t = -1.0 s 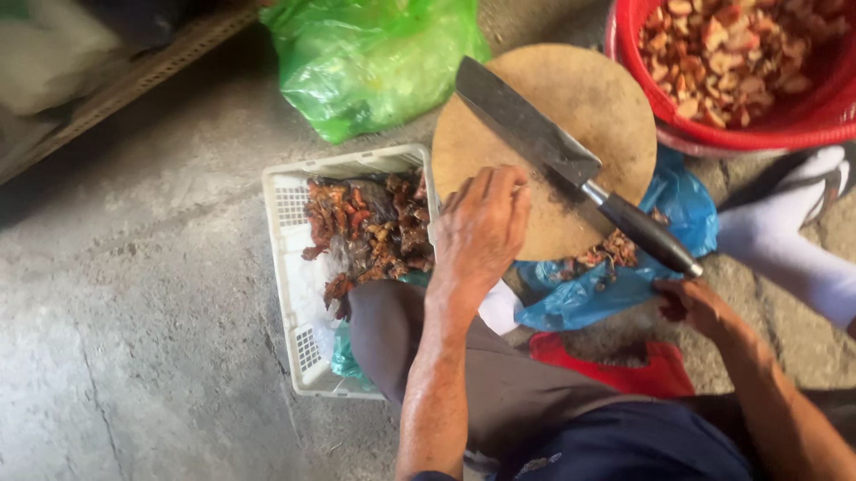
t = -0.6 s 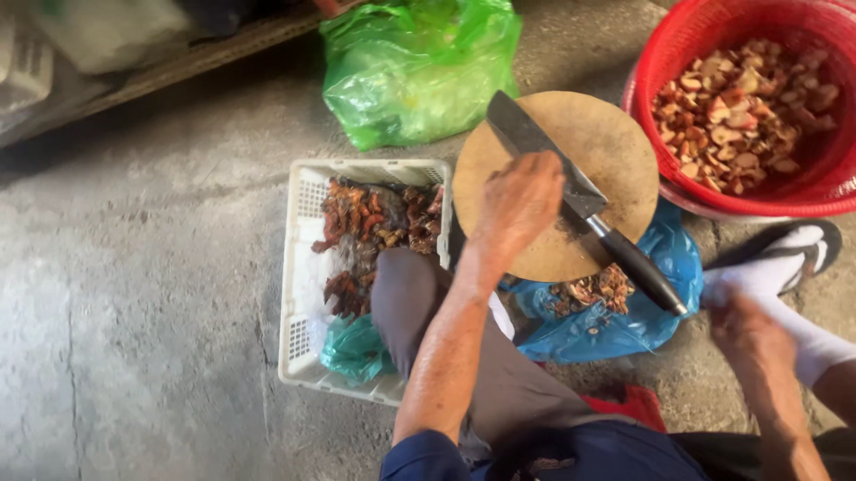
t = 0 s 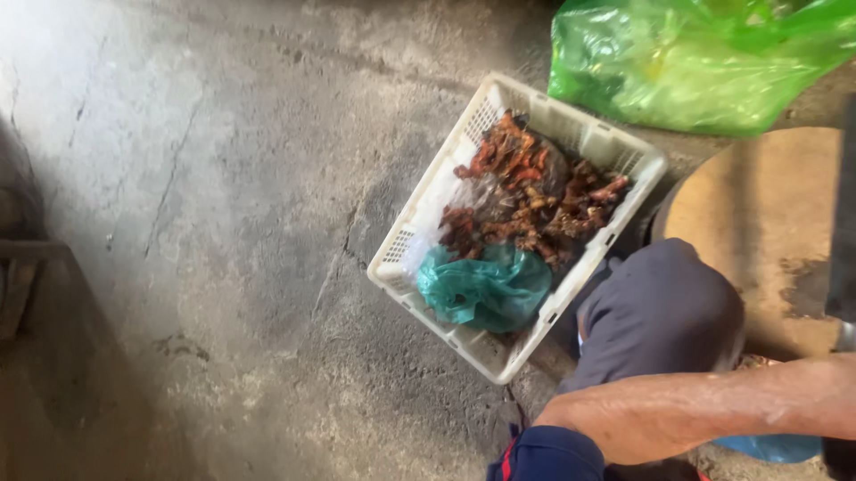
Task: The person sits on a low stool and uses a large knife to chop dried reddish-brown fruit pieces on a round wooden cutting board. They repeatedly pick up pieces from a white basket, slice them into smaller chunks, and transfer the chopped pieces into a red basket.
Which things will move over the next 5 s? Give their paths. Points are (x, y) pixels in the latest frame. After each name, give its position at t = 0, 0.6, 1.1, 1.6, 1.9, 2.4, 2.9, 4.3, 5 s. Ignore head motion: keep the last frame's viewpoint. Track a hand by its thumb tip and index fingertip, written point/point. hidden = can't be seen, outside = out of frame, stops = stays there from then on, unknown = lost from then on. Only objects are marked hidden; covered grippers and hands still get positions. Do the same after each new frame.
large black-handled knife: (845, 247) (853, 280) (845, 289) outside outside outside outside outside outside
small dried reddish-brown fruit piece: hidden hidden (536, 191) (816, 265) (813, 291) (804, 289) (806, 286) outside outside
left hand: (836, 233)/(854, 208) (553, 187)/(552, 176) (532, 169)/(538, 160) (789, 275)/(793, 243) (791, 300)/(798, 274) (801, 303)/(794, 289) (807, 302)/(799, 290) (815, 295)/(824, 277) (809, 297)/(816, 281)
right hand: (765, 375)/(778, 377) (795, 385)/(808, 381) (801, 389)/(816, 374) (824, 416)/outside outside (827, 400)/outside (836, 400)/outside outside (828, 392)/outside

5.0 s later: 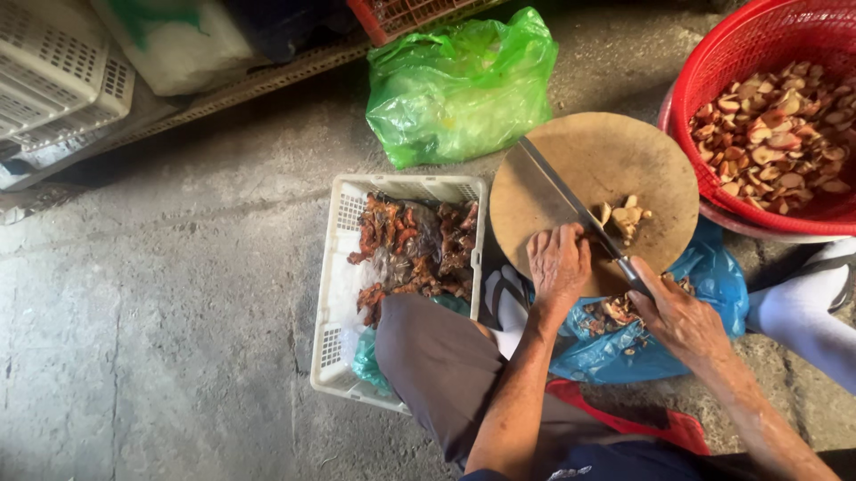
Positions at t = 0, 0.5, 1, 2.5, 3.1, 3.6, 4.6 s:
large black-handled knife: (594, 224) (587, 227) (658, 227) (636, 211) (642, 218) (619, 205) (608, 205)
small dried reddish-brown fruit piece: (617, 218) (614, 218) (673, 192) hidden hidden hidden hidden
long knobbly dried reddish-brown fruit piece: hidden hidden hidden (430, 244) (532, 206) (586, 234) (582, 234)
left hand: (583, 241)/(578, 229) (574, 244)/(569, 229) (423, 257)/(426, 251) (443, 259)/(430, 256) (513, 244)/(498, 230) (569, 254)/(566, 251) (578, 242)/(551, 245)
right hand: (632, 297)/(636, 254) (629, 305)/(633, 263) (695, 327)/(710, 288) (644, 265)/(657, 263) (662, 290)/(676, 254) (649, 296)/(666, 253) (642, 302)/(652, 258)

